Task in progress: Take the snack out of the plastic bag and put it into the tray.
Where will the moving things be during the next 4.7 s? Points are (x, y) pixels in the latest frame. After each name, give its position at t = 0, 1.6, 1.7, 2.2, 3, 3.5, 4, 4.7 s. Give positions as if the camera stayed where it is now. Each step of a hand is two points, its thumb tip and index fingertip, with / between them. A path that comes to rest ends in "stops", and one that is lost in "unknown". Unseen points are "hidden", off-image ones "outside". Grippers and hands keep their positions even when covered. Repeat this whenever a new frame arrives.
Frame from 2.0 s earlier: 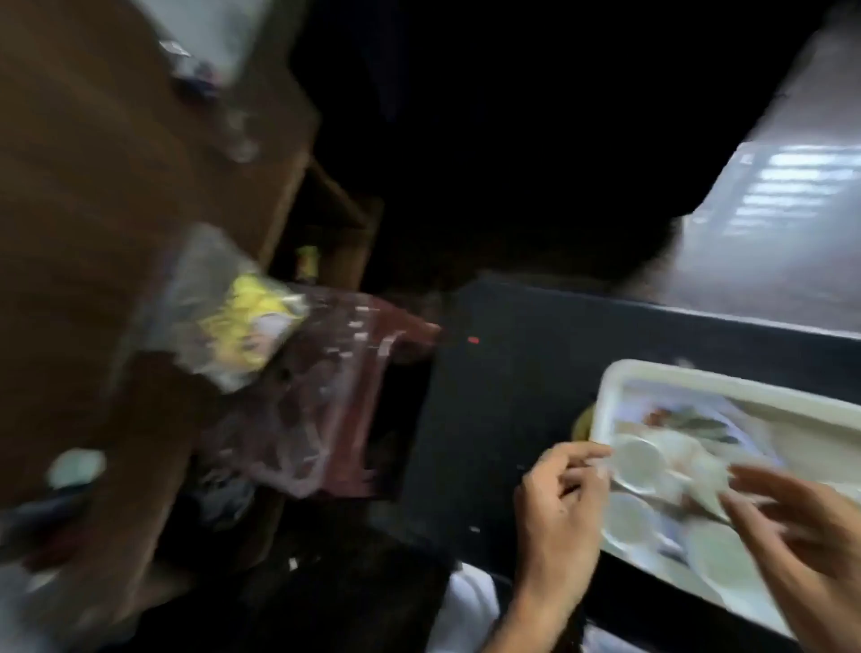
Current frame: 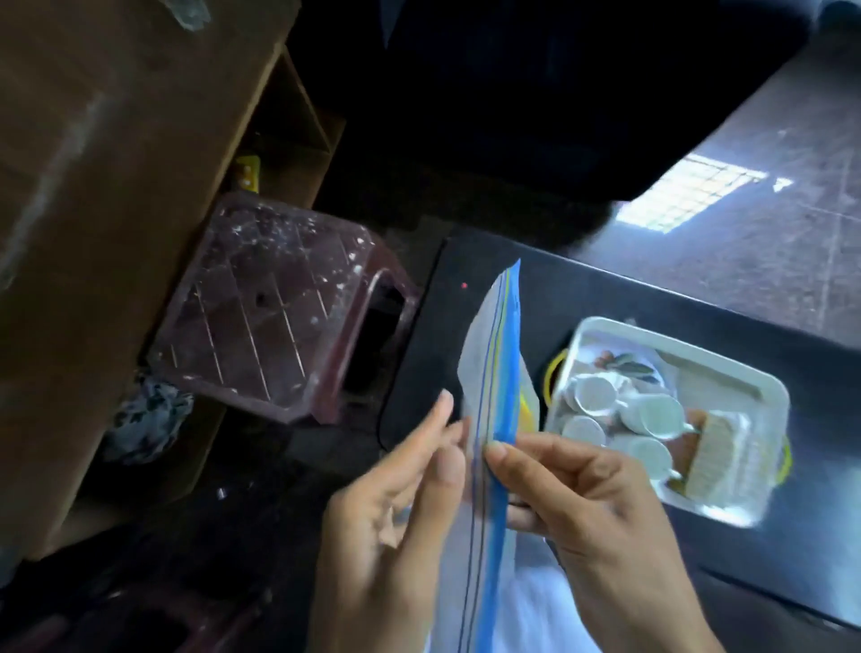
clear zip bag with blue seal: (487, 444) outside outside outside outside outside outside outside
yellow Zoff soya chunks packet: (526, 408) hidden hidden outside outside outside outside outside
left hand: (466, 459)/(465, 387) outside outside outside outside outside outside outside
right hand: (493, 459)/(468, 445) outside outside outside outside outside outside outside

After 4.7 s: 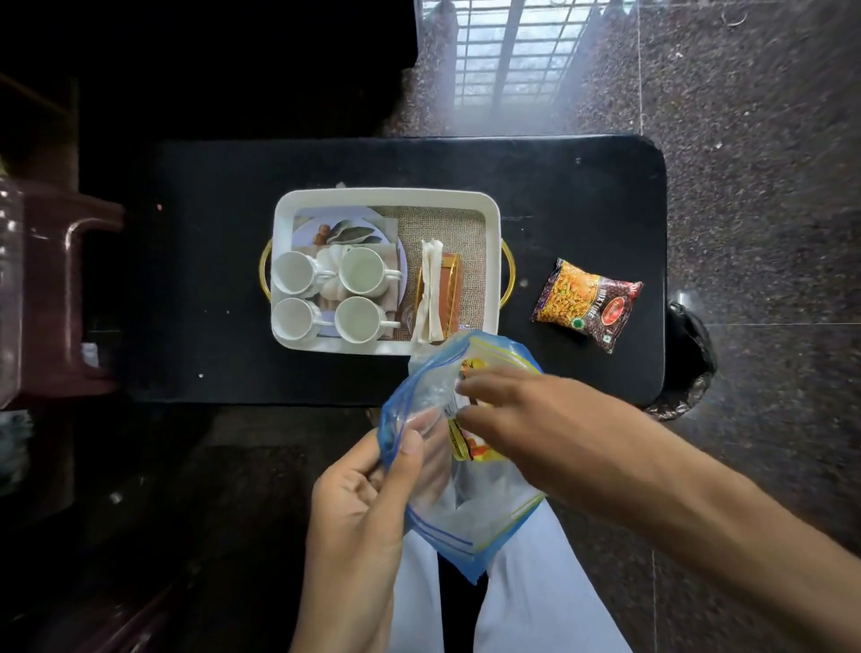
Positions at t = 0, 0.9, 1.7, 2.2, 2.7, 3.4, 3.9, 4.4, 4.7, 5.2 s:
clear zip bag with blue seal: (457, 464) (417, 460) (381, 424) (412, 428) (445, 432) (452, 467) (460, 483) (432, 471) (432, 504) (486, 472)
green snack packet: hidden hidden (512, 338) (573, 251) (571, 261) stops
yellow Zoff soya chunks packet: (474, 428) (422, 456) (387, 381) (419, 386) (451, 391) (452, 461) (446, 464) (442, 466) (441, 478) (673, 183)
left hand: (420, 434)/(435, 403) (369, 445)/(387, 408) (339, 427)/(344, 397) unknown
right hand: (489, 417)/(457, 420) (430, 416)/(408, 405) (530, 345)/(505, 306) (584, 232)/(585, 247) (610, 253)/(638, 249) (449, 442)/(406, 417) unknown

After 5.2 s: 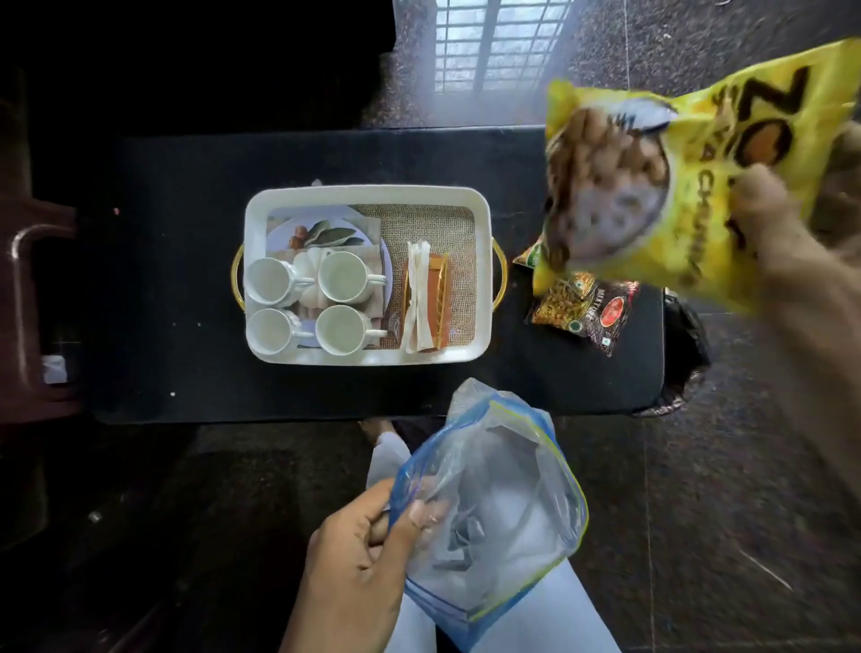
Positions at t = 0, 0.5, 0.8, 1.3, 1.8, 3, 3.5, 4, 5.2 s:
clear zip bag with blue seal: (487, 509) (503, 483) (501, 472) (595, 464) (645, 424) (704, 369) (618, 356) (705, 356) hidden
yellow Zoff soya chunks packet: (693, 182) (572, 213) (574, 212) (574, 212) (574, 212) (574, 212) (574, 212) (574, 212) (538, 128)
left hand: (430, 501)/(449, 481) (444, 473)/(457, 456) (438, 437)/(454, 436) (597, 392)/(583, 383) (637, 399)/(620, 393) (748, 433)/(763, 424) (691, 380)/(699, 371) (647, 421)/(657, 409) (414, 382)/(420, 358)
right hand: (737, 168)/(717, 159) (589, 226)/(604, 220) (629, 273)/(650, 233) (601, 442)/(620, 382) (658, 436)/(629, 429) (720, 384)/(730, 382) (634, 368)/(647, 361) (732, 315)/(724, 313) (557, 115)/(565, 118)

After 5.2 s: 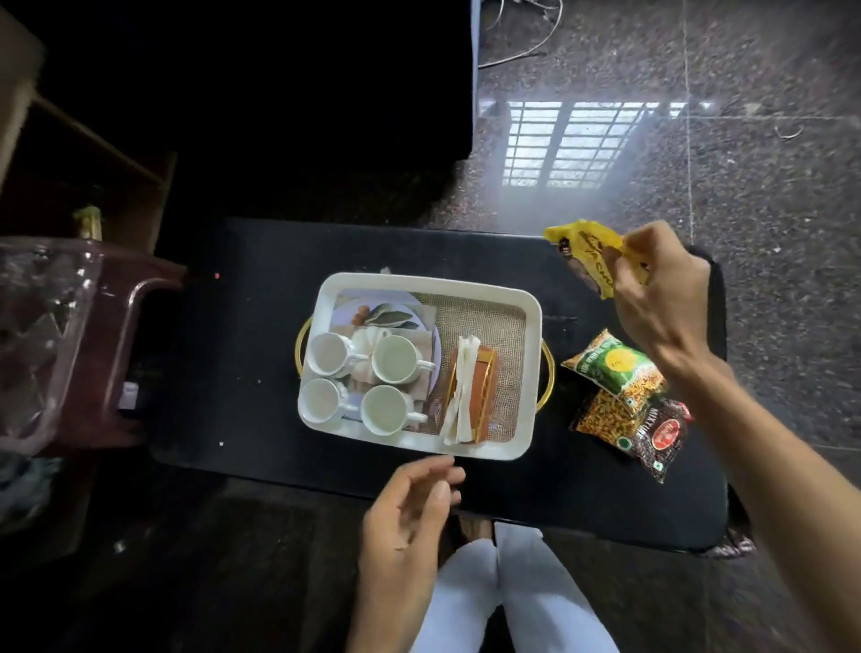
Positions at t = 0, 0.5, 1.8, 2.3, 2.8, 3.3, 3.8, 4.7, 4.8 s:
green snack packet: (616, 369) (616, 369) (616, 369) (612, 365) (630, 356) (556, 303) (443, 244) (432, 274) (432, 274)
yellow Zoff soya chunks packet: (595, 253) (376, 226) (351, 273) stops
left hand: (449, 486)/(458, 463) (370, 248)/(356, 231) (508, 322)/(517, 320) (595, 366)/(589, 379) (624, 366)/(614, 359) (530, 303)/(530, 303) (395, 259)/(364, 241) (408, 278)/(414, 276) (398, 277)/(403, 270)
right hand: (614, 246)/(622, 248) (370, 202)/(394, 137) (672, 378)/(703, 383) (627, 346)/(650, 337) (647, 365)/(656, 342) (574, 318)/(612, 267) (433, 266)/(454, 227) (446, 276)/(487, 234) (506, 265)/(539, 243)

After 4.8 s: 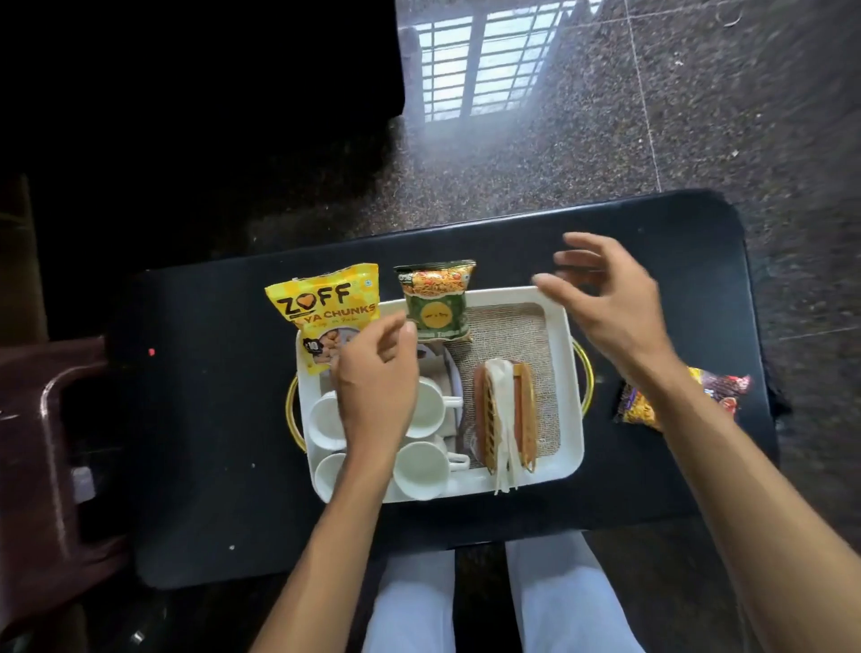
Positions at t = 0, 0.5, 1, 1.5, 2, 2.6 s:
brown Mixture snack packet: (686, 399) (696, 404) (690, 391) (634, 294) (518, 286) (516, 292)
left hand: (406, 324)/(405, 310) (699, 376)/(708, 344) (678, 398)/(660, 359) (637, 326)/(626, 299) (507, 303)/(496, 295) (489, 295)/(489, 318)
right hand: (536, 281)/(563, 240) (724, 443)/(781, 445) (721, 410)/(736, 397) (661, 338)/(672, 291) (537, 306)/(540, 289) (533, 300)/(542, 285)

